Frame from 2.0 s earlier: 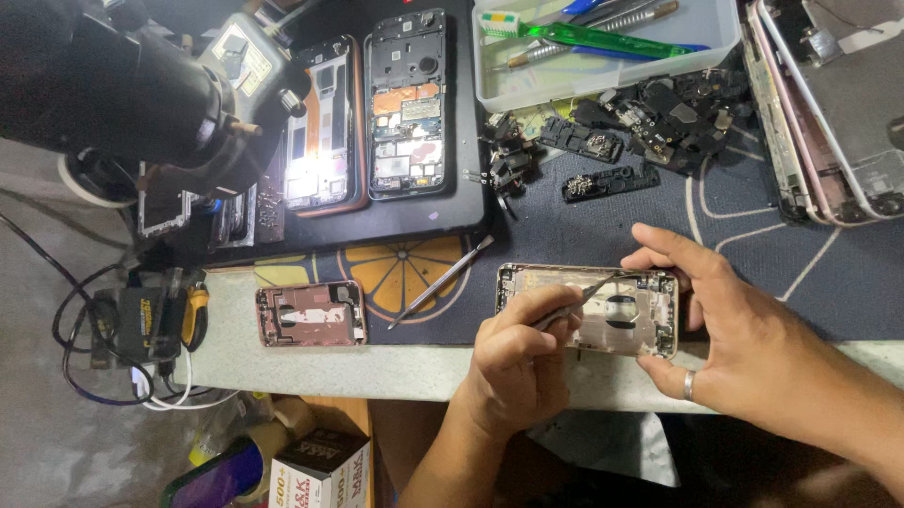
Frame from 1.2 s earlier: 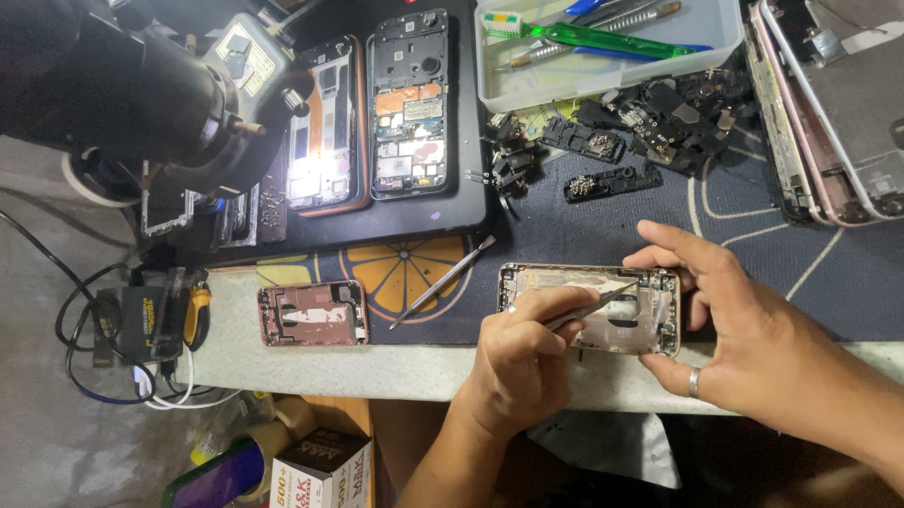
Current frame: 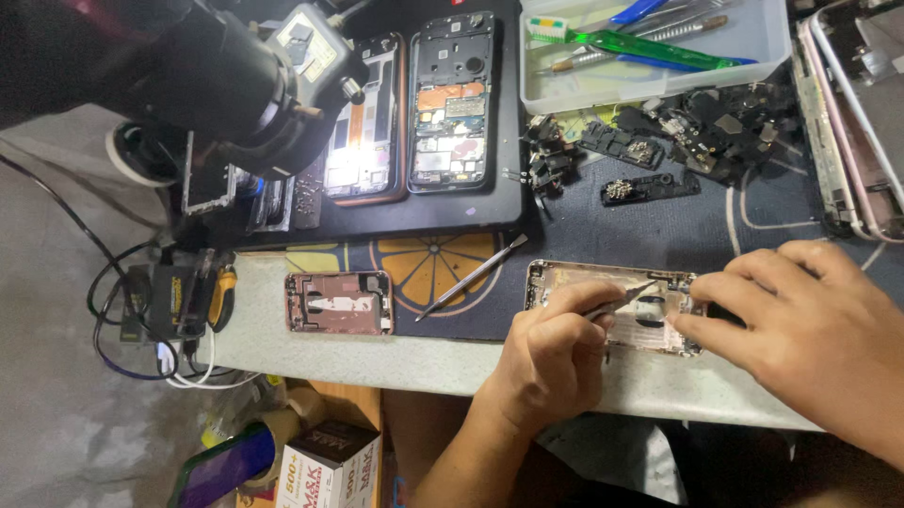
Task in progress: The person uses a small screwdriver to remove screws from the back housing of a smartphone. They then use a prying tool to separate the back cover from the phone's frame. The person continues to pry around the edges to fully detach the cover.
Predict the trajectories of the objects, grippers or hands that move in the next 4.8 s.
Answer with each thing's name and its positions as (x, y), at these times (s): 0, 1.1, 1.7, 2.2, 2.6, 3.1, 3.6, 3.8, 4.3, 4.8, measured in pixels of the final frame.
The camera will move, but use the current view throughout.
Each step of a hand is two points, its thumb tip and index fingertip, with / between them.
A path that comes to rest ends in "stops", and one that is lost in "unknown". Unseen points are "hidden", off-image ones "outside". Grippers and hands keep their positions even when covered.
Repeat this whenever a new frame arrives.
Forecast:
metal pry tool with red end: (616, 302) (610, 303) (616, 304) (620, 305) (596, 310) (596, 304) (604, 314) (602, 312) (606, 310) (608, 308)
tiny silver side button: hidden (697, 240) (518, 139) (510, 154) stops
left hand: (609, 313)/(586, 323) (610, 313)/(582, 317) (618, 322)/(596, 320) (619, 331)/(603, 326) (601, 336)/(587, 346) (608, 312)/(563, 327) (613, 323)/(567, 335) (612, 320)/(567, 335) (614, 317)/(567, 326) (611, 313)/(565, 321)
right hand: (727, 342)/(685, 312) (722, 254)/(711, 237) (524, 146)/(520, 115) (513, 136)/(505, 116) (689, 254)/(687, 218) (680, 377)/(685, 276) (672, 393)/(656, 280) (665, 394)/(655, 282) (668, 395)/(657, 284) (677, 395)/(670, 284)

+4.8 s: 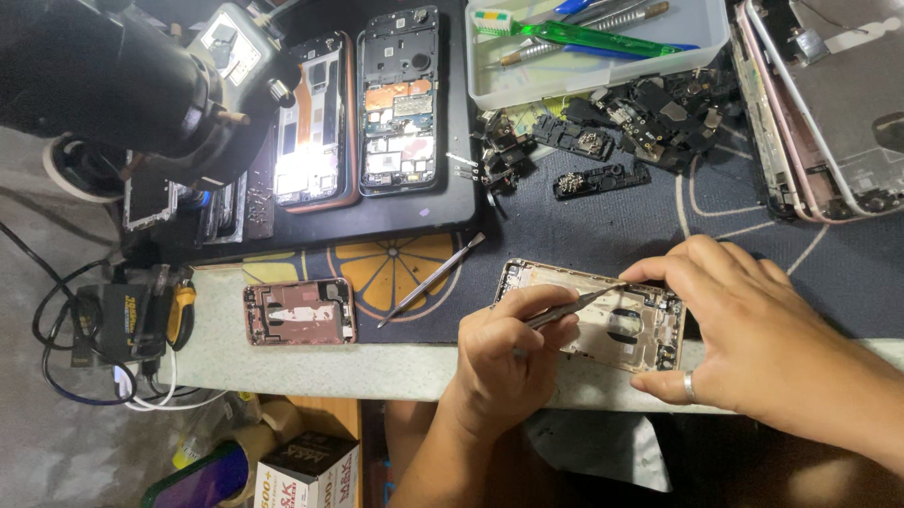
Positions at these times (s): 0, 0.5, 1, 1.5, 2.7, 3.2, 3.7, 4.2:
metal pry tool with red end: (568, 309) (578, 331) (582, 329) (574, 322) (579, 314) (582, 313) (574, 307) (572, 315)
left hand: (573, 313)/(525, 325) (603, 332)/(561, 366) (607, 330)/(567, 361) (597, 324)/(551, 355) (592, 318)/(542, 341) (592, 317)/(542, 334) (579, 313)/(538, 336) (576, 324)/(524, 337)
right hand: (645, 389)/(635, 278) (649, 383)/(644, 275) (650, 388)/(645, 278) (649, 387)/(639, 277) (648, 387)/(638, 277) (651, 386)/(635, 274) (648, 386)/(638, 276) (652, 324)/(657, 280)

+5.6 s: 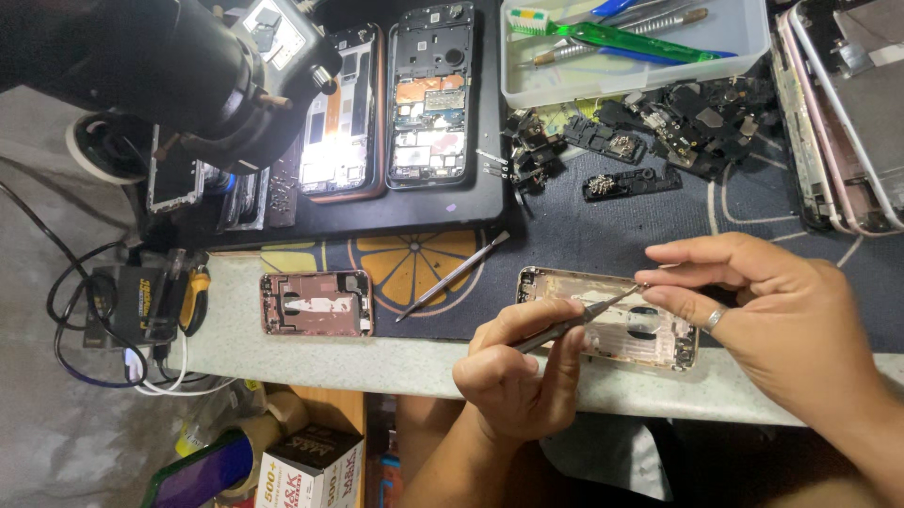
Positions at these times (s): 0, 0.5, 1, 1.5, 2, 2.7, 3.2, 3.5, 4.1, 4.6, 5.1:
metal pry tool with red end: (571, 322) (573, 325) (540, 317) (554, 316) (554, 317) (551, 317) (553, 316) (556, 316) (593, 304) (622, 319) (621, 318)
small metal bracket: (641, 286) (644, 292) hidden hidden hidden (565, 175) (567, 173) stops
left hand: (578, 328)/(520, 350) (583, 332)/(517, 350) (551, 328)/(487, 348) (565, 326)/(502, 345) (565, 321)/(505, 349) (561, 323)/(501, 344) (562, 321)/(500, 346) (563, 323)/(498, 343) (589, 320)/(533, 325) (638, 327)/(599, 353) (638, 320)/(598, 345)
right hand: (660, 297)/(661, 257) (650, 303)/(653, 260) (663, 328)/(618, 290) (689, 239)/(706, 183) (541, 192)/(534, 152) (581, 191)/(567, 166) (576, 189)/(577, 165) (649, 162)/(651, 141) (683, 370)/(705, 258) (682, 370)/(703, 260) (677, 373)/(696, 264)

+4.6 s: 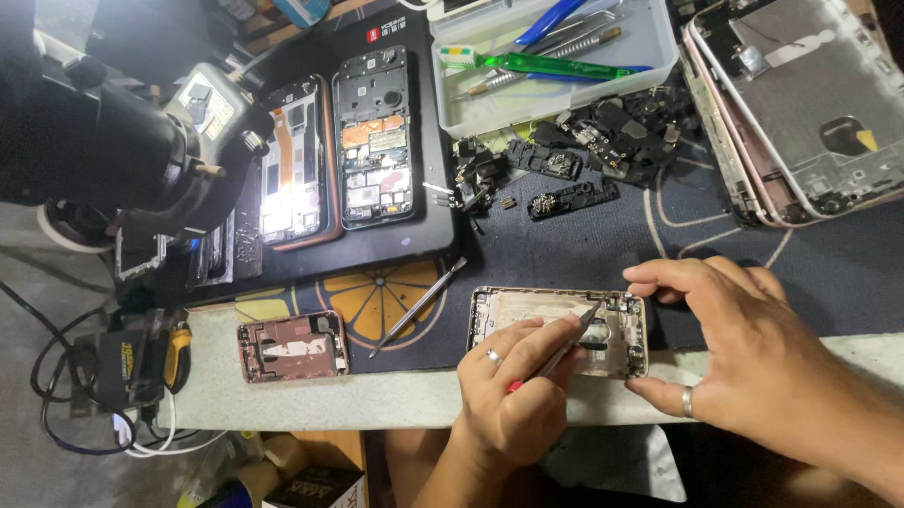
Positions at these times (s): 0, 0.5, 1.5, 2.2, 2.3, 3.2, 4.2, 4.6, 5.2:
metal pry tool with red end: (564, 347) (560, 348) (562, 327) (554, 323) (556, 323) (547, 325) (555, 330) stops
left hand: (581, 353)/(544, 385) (579, 347)/(540, 378) (573, 338)/(535, 355) (562, 337)/(522, 348) (560, 337)/(522, 351) (552, 340)/(510, 355) (561, 343)/(519, 362) (569, 340)/(527, 355) (570, 340)/(528, 355)
right hand: (639, 386)/(641, 277) (636, 389)/(636, 281) (641, 382)/(637, 287) (639, 380)/(623, 299) (640, 381)/(626, 302) stops

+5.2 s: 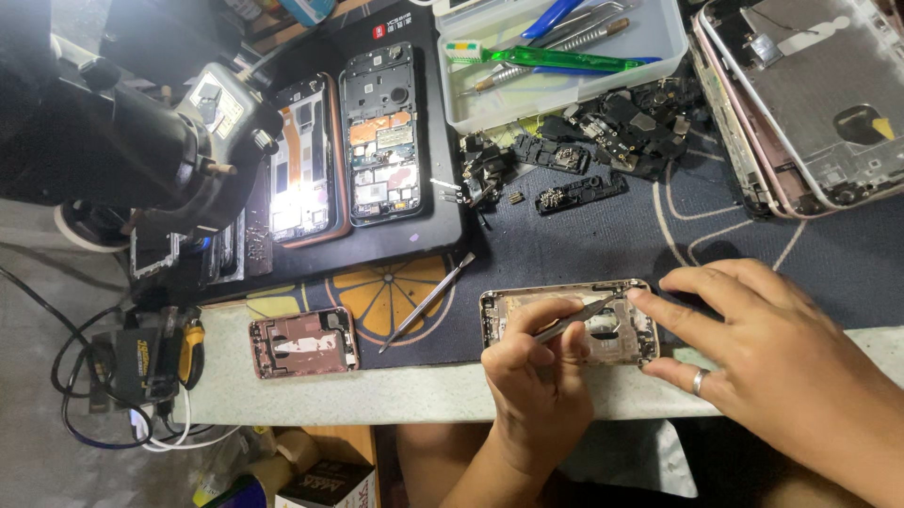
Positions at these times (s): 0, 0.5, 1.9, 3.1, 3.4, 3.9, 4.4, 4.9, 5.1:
metal pry tool with red end: (571, 319) (576, 317) (569, 314) (589, 336) (583, 334) (582, 336) stops
left hand: (581, 332)/(538, 347) (579, 333)/(541, 350) (577, 327)/(536, 344) (597, 345)/(555, 370) (594, 340)/(552, 366) (591, 342)/(548, 367) stops
right hand: (655, 369)/(643, 298) (657, 372)/(641, 296) (661, 373)/(650, 302) (663, 341)/(649, 278) (657, 340)/(645, 279) (660, 329)/(629, 293) (639, 311)/(628, 285) (631, 305)/(630, 287) (646, 311)/(626, 280)

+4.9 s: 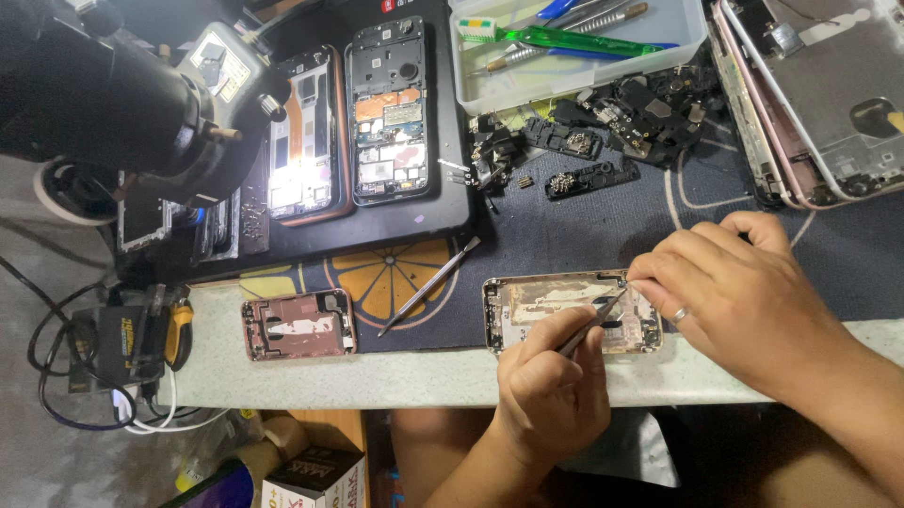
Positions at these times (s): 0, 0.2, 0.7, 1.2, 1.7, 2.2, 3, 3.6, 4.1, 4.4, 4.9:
right hand: (640, 295)/(640, 277) (656, 300)/(637, 269) (663, 309)/(641, 278) (640, 307)/(640, 276) (634, 302)/(636, 275) (677, 311)/(644, 269) (643, 289)/(633, 273) (653, 292)/(640, 274) (645, 288)/(640, 274) (649, 288)/(642, 275) (666, 278)/(670, 260)

